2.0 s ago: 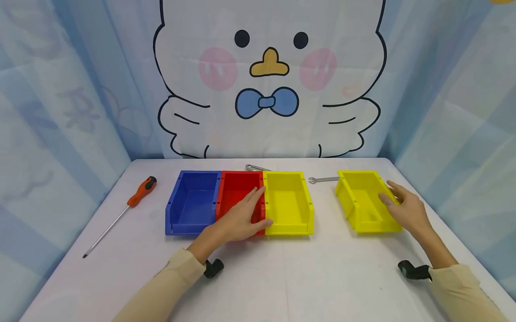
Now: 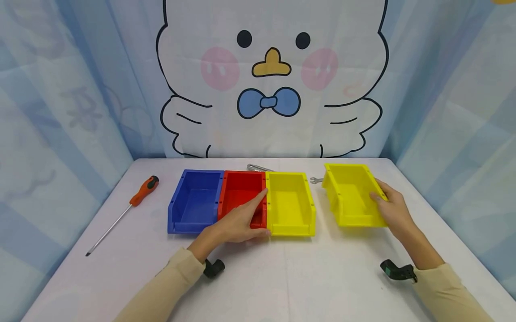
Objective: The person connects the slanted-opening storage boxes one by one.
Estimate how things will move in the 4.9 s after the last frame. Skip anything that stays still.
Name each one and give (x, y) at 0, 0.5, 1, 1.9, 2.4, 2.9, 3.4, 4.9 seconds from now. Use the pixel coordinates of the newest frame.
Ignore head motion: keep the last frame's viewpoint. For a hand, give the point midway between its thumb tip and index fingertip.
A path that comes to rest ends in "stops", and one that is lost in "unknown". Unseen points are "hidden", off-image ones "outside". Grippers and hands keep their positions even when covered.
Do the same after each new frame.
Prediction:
yellow storage box: (355, 195) (345, 191) (339, 189) (340, 190) (338, 192) stops
right hand: (373, 184) (363, 180) (358, 179) (359, 179) (357, 181) (357, 183) (356, 179) (319, 166)

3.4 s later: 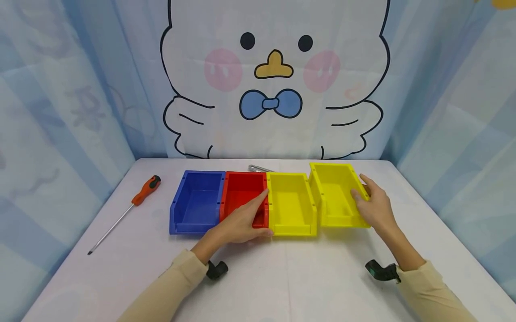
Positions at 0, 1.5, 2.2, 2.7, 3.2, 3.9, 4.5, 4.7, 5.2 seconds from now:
right hand: (357, 181) (321, 167) unknown

